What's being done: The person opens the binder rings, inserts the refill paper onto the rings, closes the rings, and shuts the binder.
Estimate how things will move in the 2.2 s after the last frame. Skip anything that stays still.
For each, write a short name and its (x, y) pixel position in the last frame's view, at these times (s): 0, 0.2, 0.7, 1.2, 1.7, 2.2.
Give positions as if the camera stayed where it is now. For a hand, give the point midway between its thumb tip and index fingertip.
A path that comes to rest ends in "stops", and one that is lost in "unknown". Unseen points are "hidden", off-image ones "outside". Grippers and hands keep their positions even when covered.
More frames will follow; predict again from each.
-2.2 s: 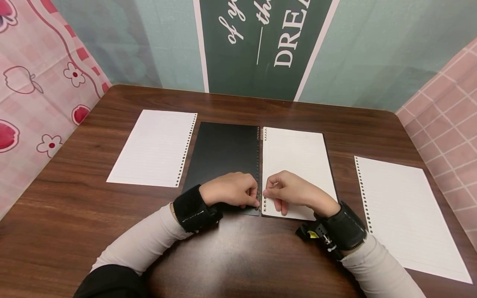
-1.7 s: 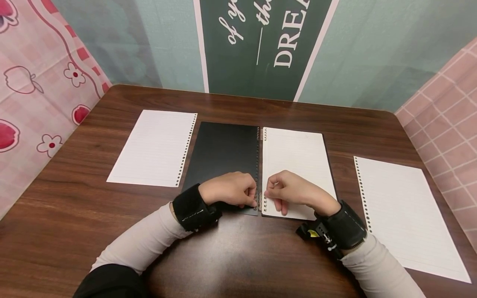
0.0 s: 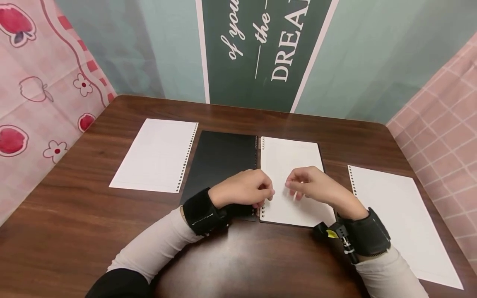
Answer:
left hand: (277, 199) (283, 199) (295, 200) (305, 201) (315, 208) (323, 212)
right hand: (293, 188) (299, 188) (311, 190) (321, 191) (330, 190) (344, 185)

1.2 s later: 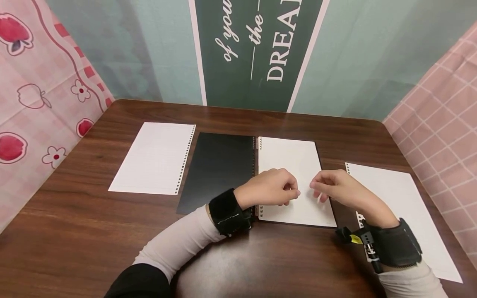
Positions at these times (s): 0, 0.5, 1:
left hand: (302, 199) (312, 205) (320, 209)
right hand: (317, 188) (327, 187) (340, 182)

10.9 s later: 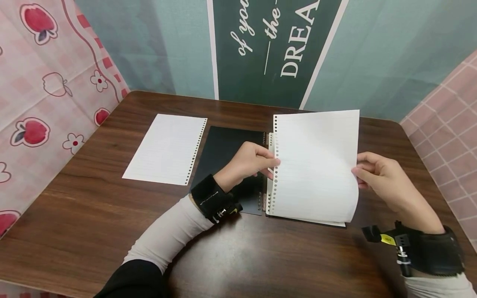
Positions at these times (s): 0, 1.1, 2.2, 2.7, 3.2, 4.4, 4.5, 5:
white hole-punched refill sheet: (315, 166) (311, 168) (309, 170) (308, 171) (306, 172) (302, 178) stops
left hand: (285, 164) (282, 162) (280, 162) (278, 159) (276, 155) (276, 160) (276, 161) (277, 165)
right hand: (361, 166) (356, 167) (352, 167) (349, 169) (345, 171) (340, 167) (339, 169) (335, 174)

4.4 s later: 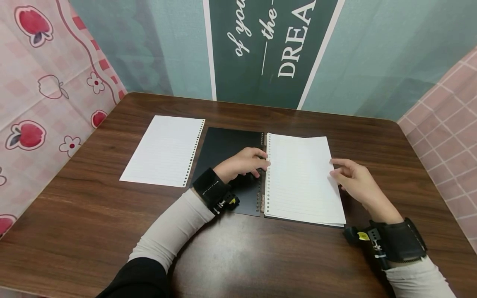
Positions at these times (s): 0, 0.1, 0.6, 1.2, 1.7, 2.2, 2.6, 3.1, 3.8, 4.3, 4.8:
left hand: (274, 160) (274, 161) (275, 165) (275, 166) (269, 159) (257, 153) (239, 147) (209, 140) (182, 137) (161, 138) (152, 139)
right hand: (338, 167) (336, 168) (333, 174) (327, 179) (331, 178) (336, 168) (333, 163) (322, 154) (303, 148) (292, 147) (274, 145)

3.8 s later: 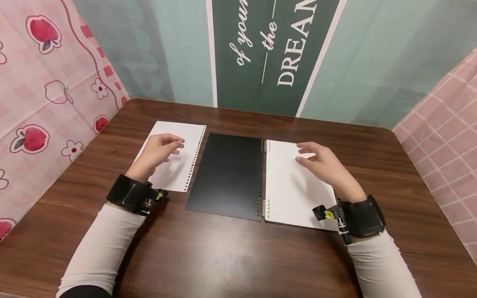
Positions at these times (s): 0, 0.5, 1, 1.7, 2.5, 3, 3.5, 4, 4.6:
left hand: (185, 142) (164, 142) (155, 144) (147, 143) (147, 150) (153, 153) (152, 154) (152, 152) (146, 153)
right hand: (302, 153) (292, 152) (274, 150) (251, 149) (231, 152) (224, 152) (223, 152) (220, 152) (219, 150)

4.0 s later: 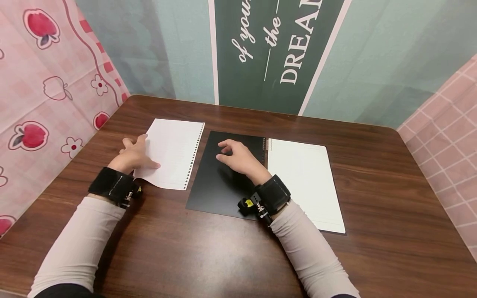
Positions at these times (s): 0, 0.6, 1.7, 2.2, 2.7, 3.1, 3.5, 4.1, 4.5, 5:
white hole-punched refill sheet: (169, 153) (168, 153) (165, 148) (163, 146) (172, 149) (175, 152) (181, 150) (193, 150) (198, 150) (209, 149)
left hand: (152, 150) (146, 151) (134, 144) (132, 141) (140, 141) (144, 141) (151, 142) (163, 143) (169, 145) (181, 145)
right hand: (221, 151) (220, 148) (217, 148) (210, 150) (209, 152) (208, 152) (213, 148) (227, 145) (232, 145) (243, 143)

